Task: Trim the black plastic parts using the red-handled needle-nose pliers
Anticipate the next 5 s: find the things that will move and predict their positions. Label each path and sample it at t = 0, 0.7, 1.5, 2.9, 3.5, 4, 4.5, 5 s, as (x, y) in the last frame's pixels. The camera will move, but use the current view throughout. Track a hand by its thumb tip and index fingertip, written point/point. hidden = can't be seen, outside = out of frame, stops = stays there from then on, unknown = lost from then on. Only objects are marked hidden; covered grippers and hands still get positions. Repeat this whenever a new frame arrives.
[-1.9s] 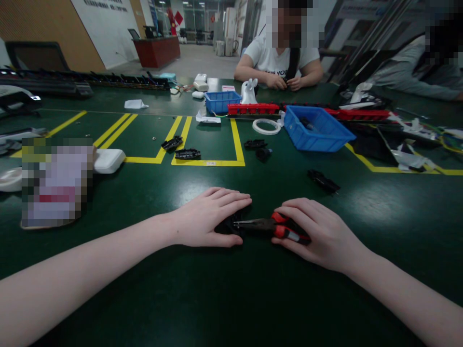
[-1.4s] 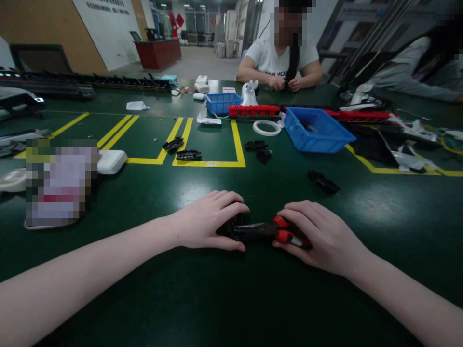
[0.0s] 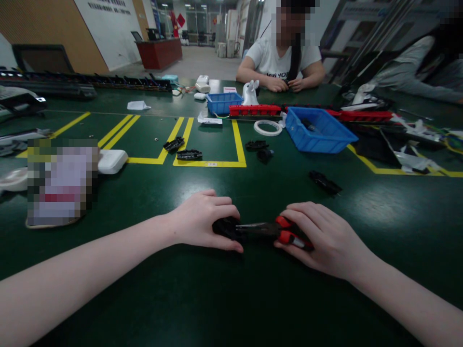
red-handled needle-nose pliers: (277, 231) (278, 221) (277, 226) (282, 232) (281, 225) stops
left hand: (242, 250)/(236, 223) (244, 233)/(242, 216) (241, 236)/(243, 218) (242, 252)/(249, 231) (242, 239)/(249, 215) (244, 240)/(247, 224) stops
right hand: (278, 239)/(280, 217) (280, 229)/(281, 207) (277, 239)/(279, 218) (293, 234)/(279, 220) (290, 231)/(281, 220) (293, 231)/(283, 217) (290, 228)/(281, 214) (294, 231)/(282, 216)

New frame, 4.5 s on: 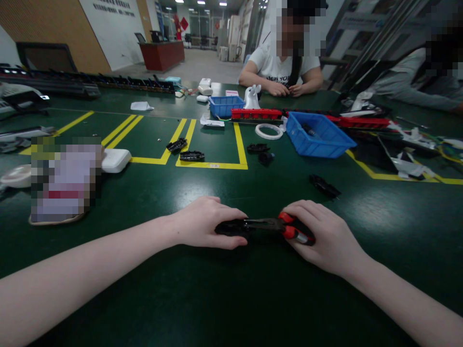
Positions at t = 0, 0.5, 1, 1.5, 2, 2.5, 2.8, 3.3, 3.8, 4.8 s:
black plastic part: (232, 227) (232, 229) (233, 228) (233, 225) (233, 226) (233, 224) (233, 223) (233, 218) (232, 219) (233, 227)
left hand: (246, 242)/(247, 227) (245, 243)/(247, 227) (245, 241)/(259, 214) (244, 235)/(262, 208) (243, 235)/(260, 209) (241, 237)/(253, 200) (242, 236)/(250, 210) (240, 230)/(255, 207) (243, 231)/(258, 209) (241, 238)/(266, 217)

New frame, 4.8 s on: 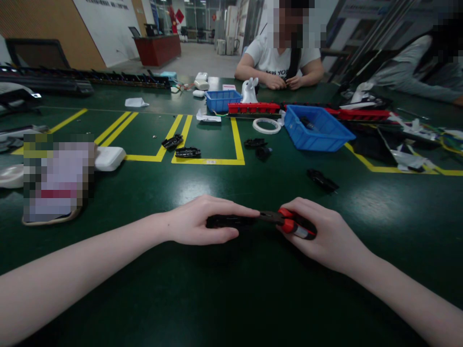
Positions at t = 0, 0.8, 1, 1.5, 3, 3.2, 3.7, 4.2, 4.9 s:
red-handled needle-nose pliers: (281, 221) (285, 219) (285, 218) (287, 218) (287, 222) (287, 221) (288, 224) (286, 225) (291, 220)
left hand: (237, 233)/(262, 212) (235, 234)/(261, 204) (235, 233)/(260, 204) (235, 231)/(258, 205) (238, 230)/(251, 215) (237, 231)/(248, 214) (236, 232)/(248, 218) (238, 234)/(252, 221) (235, 236)/(253, 222)
right hand: (286, 227)/(279, 216) (286, 226)/(280, 215) (286, 226)/(281, 215) (286, 226)/(280, 215) (286, 229)/(281, 219) (286, 229)/(282, 219) (287, 229)/(283, 221) (287, 231)/(281, 221) (283, 230)/(287, 205)

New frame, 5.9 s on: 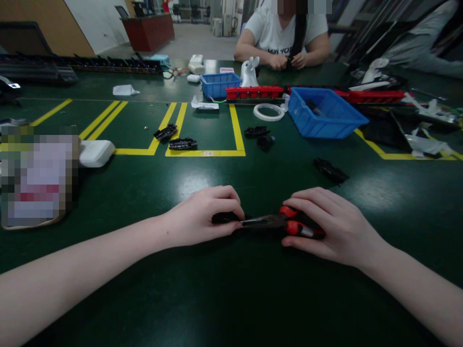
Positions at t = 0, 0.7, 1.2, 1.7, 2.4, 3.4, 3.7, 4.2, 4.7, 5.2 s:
red-handled needle-nose pliers: (284, 223) (284, 220) (284, 219) (286, 218) (286, 217) (292, 215) (291, 215) (291, 215) (285, 220) (283, 225)
black plastic part: (227, 220) (227, 218) (230, 222) (230, 222) (230, 221) (235, 226) (238, 223) (239, 217) (237, 218) (239, 222)
left hand: (239, 224)/(244, 223) (239, 222)/(244, 218) (241, 235)/(243, 213) (241, 235)/(243, 214) (240, 233)/(244, 209) (243, 238)/(249, 218) (234, 224)/(258, 214) (242, 242)/(257, 184) (247, 240)/(254, 189) (248, 244)/(256, 194)
right hand: (283, 236)/(284, 206) (284, 233)/(285, 207) (285, 231)/(286, 207) (286, 229)/(285, 205) (286, 229)/(286, 208) (291, 225)/(290, 201) (291, 224)/(291, 199) (290, 224)/(289, 199) (285, 229)/(283, 203) (283, 236)/(283, 209)

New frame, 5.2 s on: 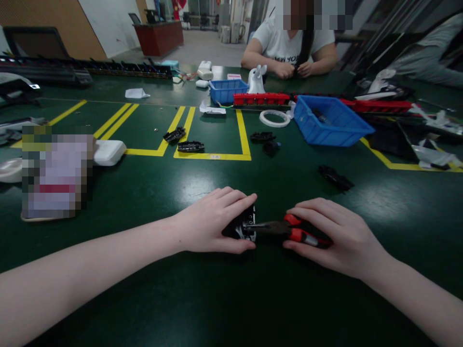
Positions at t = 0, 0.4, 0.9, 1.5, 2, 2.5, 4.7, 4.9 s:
red-handled needle-nose pliers: (288, 229) (291, 231) (288, 232) (290, 232) (288, 233) (290, 234) (305, 236) (307, 234)
black plastic part: (244, 225) (244, 228) (242, 225) (242, 228) (243, 230) (242, 231) (243, 215) (243, 215)
left hand: (253, 247)/(262, 198) (254, 253)/(264, 201) (249, 249)/(264, 197) (253, 253)/(261, 204) stops
right hand: (287, 240)/(287, 214) (289, 240)/(289, 213) (288, 241)/(287, 216) (288, 243)/(290, 216) (287, 243)/(288, 216) (287, 243)/(290, 216) (303, 243)/(304, 215) (310, 241)/(307, 216)

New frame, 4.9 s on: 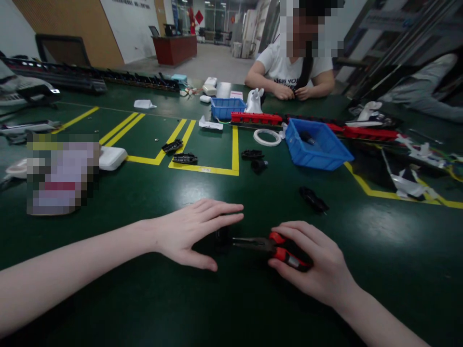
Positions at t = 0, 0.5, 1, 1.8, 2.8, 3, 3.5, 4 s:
red-handled needle-nose pliers: (273, 248) (280, 240) (279, 235) (271, 242) stops
left hand: (218, 263)/(244, 216) (222, 245)/(228, 224) (233, 254)/(229, 228) (237, 261)/(231, 238) (237, 264)/(228, 240) (236, 266)/(229, 241) (234, 263)/(233, 236) (233, 259)/(234, 231)
right hand: (274, 254)/(274, 231) (279, 246)/(282, 224) (278, 242)/(279, 220) (273, 250)/(271, 226) (272, 248)/(270, 229) (271, 250)/(270, 231) stops

